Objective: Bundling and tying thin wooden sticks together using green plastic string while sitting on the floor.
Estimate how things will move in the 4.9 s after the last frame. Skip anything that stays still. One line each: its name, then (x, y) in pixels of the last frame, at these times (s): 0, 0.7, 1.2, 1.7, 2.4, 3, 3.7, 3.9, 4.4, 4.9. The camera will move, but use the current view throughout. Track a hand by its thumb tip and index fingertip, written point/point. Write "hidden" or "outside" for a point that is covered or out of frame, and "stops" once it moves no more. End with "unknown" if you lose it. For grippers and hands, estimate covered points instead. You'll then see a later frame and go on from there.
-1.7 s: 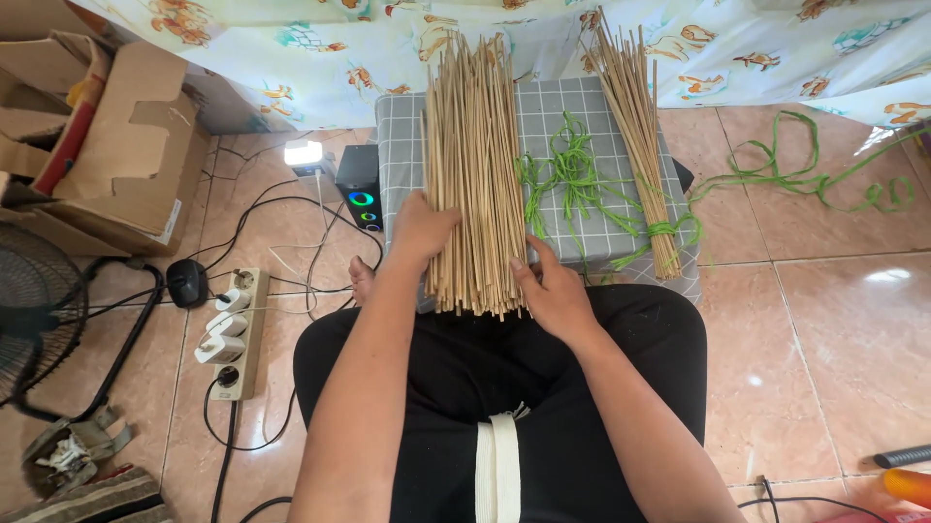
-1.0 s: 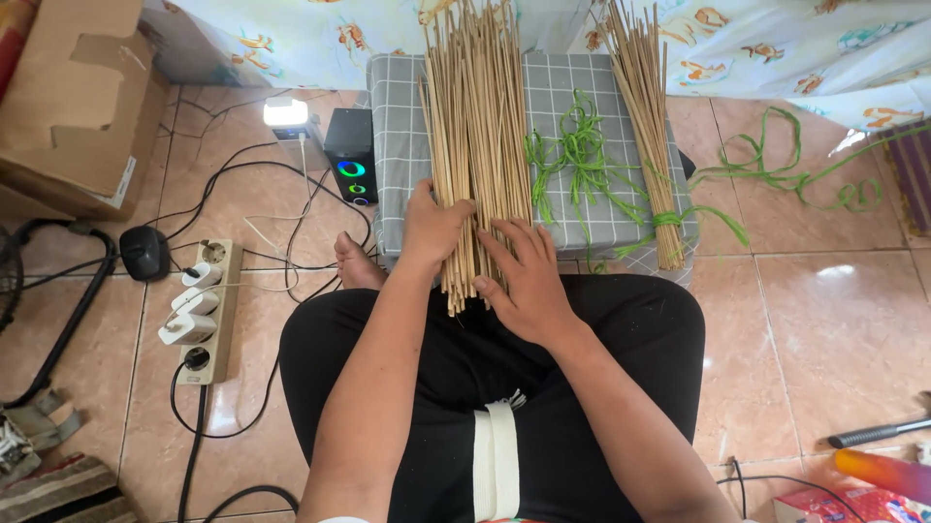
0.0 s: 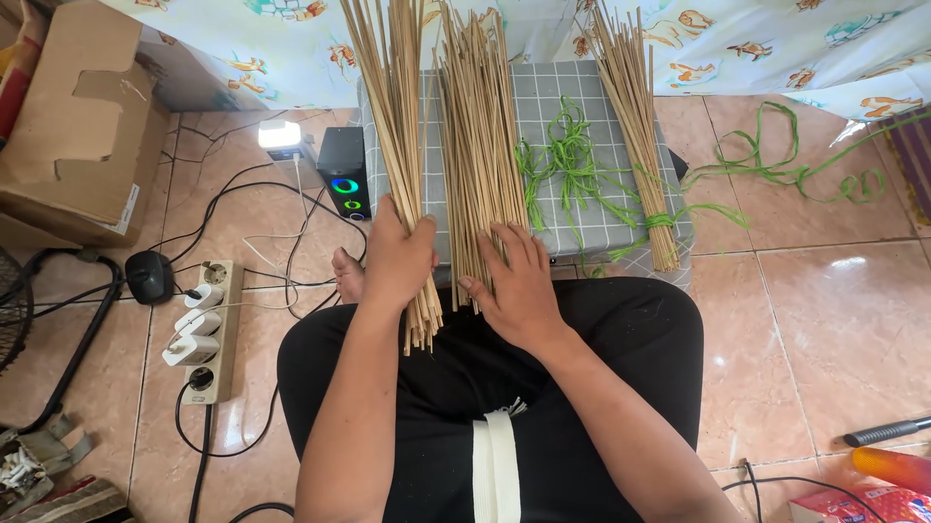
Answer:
bundle of thin wooden sticks: (399, 153) (384, 120) (410, 105) (419, 103) (417, 120) (408, 150) (381, 138) (428, 137) (721, 175) (422, 107)
left hand: (427, 220)/(419, 213) (423, 177)/(399, 161) (431, 167)/(404, 150) (436, 173)/(418, 181) (444, 192)/(450, 206) (461, 212)/(476, 215) (479, 211)/(473, 219) (501, 219)/(495, 218) (536, 294)/(522, 263) (443, 180)/(437, 190)
right hand: (462, 278)/(478, 233) (464, 277)/(477, 233) (484, 256)/(512, 217) (504, 251)/(513, 223) (547, 252)/(546, 222) (504, 289)/(494, 249) (546, 260)/(504, 232) (535, 253)/(502, 221) (556, 220)/(567, 187) (511, 249)/(523, 235)

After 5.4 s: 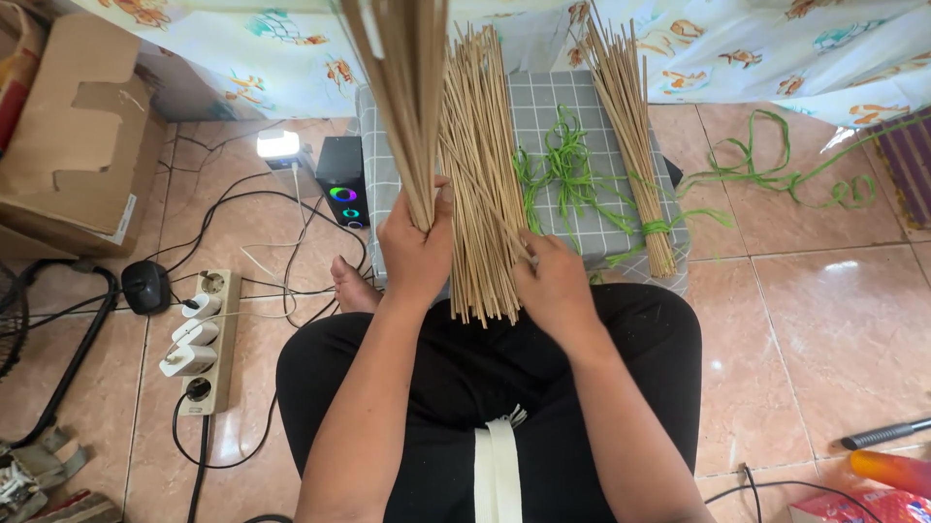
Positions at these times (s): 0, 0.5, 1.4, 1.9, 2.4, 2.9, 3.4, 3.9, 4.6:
bundle of thin wooden sticks: (410, 116) (352, 155) (346, 179) (348, 173) (347, 166) (312, 164) (361, 162) (358, 139) (377, 137)
pair of thin wooden sticks: (492, 211) (560, 176) hidden hidden hidden hidden hidden hidden hidden
left hand: (439, 189)/(444, 191) (439, 213)/(454, 222) (431, 206)/(441, 205) (461, 219)/(462, 205) (456, 212)/(469, 219) (434, 203)/(440, 202) (482, 219)/(486, 216) (453, 191)/(453, 188) (442, 195)/(445, 209)
right hand: (524, 259)/(523, 234) (629, 277)/(616, 257) (506, 280)/(500, 253) (503, 268)/(486, 252) (504, 268)/(492, 248) (495, 283)/(499, 264) (520, 256)/(486, 260) (541, 238)/(518, 230) (512, 274)/(521, 276)

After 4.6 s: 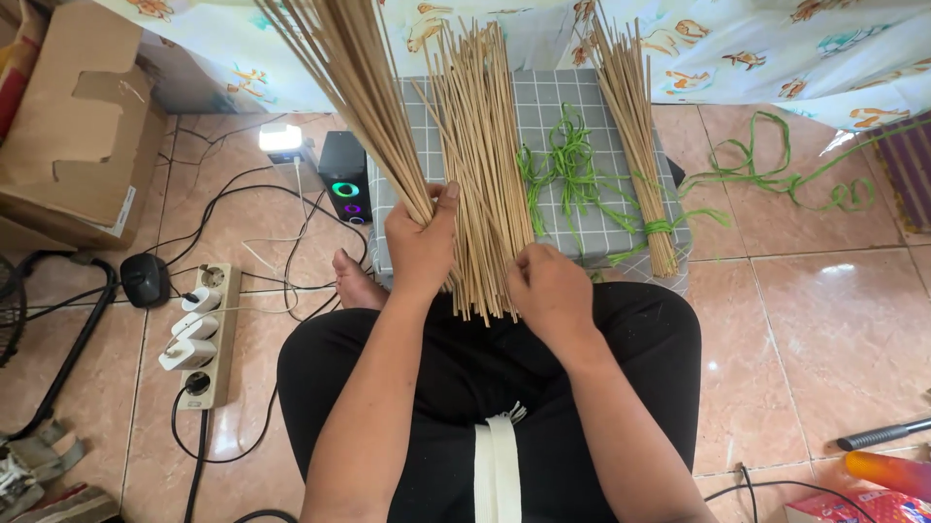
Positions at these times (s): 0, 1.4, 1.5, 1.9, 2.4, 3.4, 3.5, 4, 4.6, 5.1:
bundle of thin wooden sticks: (381, 128) (387, 156) (384, 156) (408, 113) (495, 120) (387, 118) (360, 115) (331, 122) (197, 150) (285, 117)
green plastic string: (532, 186) (532, 186) (532, 186) (529, 168) (511, 212) (545, 239) (560, 238) (598, 278) (584, 296) (560, 297)
left hand: (446, 188)/(448, 202) (494, 221)/(503, 206) (485, 218)/(496, 203) (442, 185)/(447, 179) (493, 201)/(490, 197) (432, 196)/(431, 182) (426, 194)/(427, 177) (416, 195)/(413, 183) (342, 184)/(335, 183) (402, 206)/(397, 175)
right hand: (515, 269)/(523, 271) (583, 254)/(499, 223) (564, 245)/(507, 222) (524, 178)/(531, 167) (531, 185)/(522, 178) (709, 262)/(727, 248) (735, 276)/(758, 263) (799, 324)/(777, 323) (771, 372)/(771, 365) (760, 353)/(764, 361)

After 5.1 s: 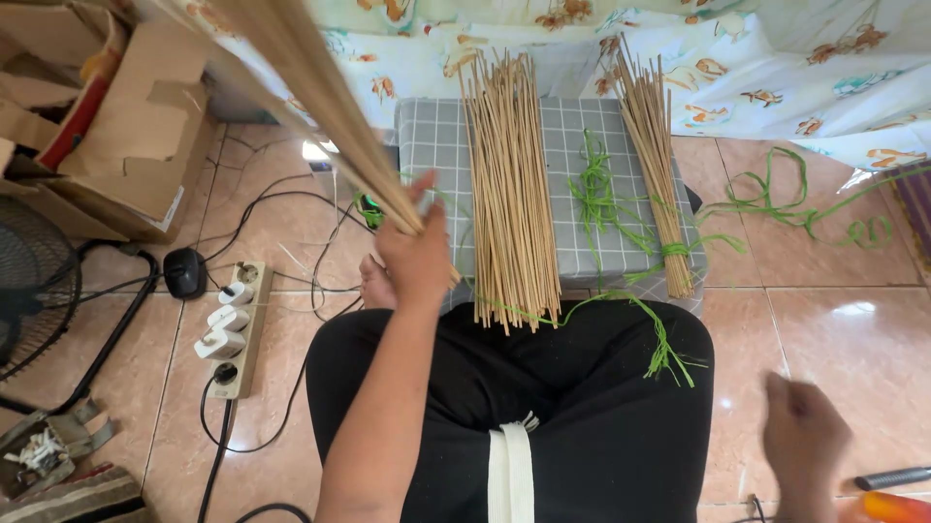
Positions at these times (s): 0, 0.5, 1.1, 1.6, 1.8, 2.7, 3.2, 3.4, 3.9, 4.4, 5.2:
bundle of thin wooden sticks: (342, 123) (653, 153) (431, 168) (436, 160) (459, 185) (422, 406) (315, 326) (297, 280) (286, 303) (307, 306) (345, 331)
green plastic string: (582, 305) (561, 302) (573, 342) (565, 401) (583, 386) (590, 376) (570, 373) (604, 371) (597, 369) (609, 379) (644, 407)
left hand: (438, 210)/(436, 182) (550, 296)/(569, 293) (512, 224)/(534, 230) (554, 261)/(528, 233) (571, 296)/(477, 194) (576, 388)/(558, 351) (512, 309)/(505, 304) (526, 311)/(512, 318) (505, 306)/(507, 338) (525, 309)/(524, 339) (558, 360)/(546, 390)
right hand: (777, 382)/(782, 391) (546, 238)/(542, 228) (571, 306)/(563, 280) (538, 336)/(549, 350) (569, 338)/(579, 345) (583, 329)/(570, 321) (596, 408)/(585, 387) (656, 374)/(639, 355) (620, 380)/(606, 378) (638, 392)/(623, 399) (624, 354)/(620, 380)

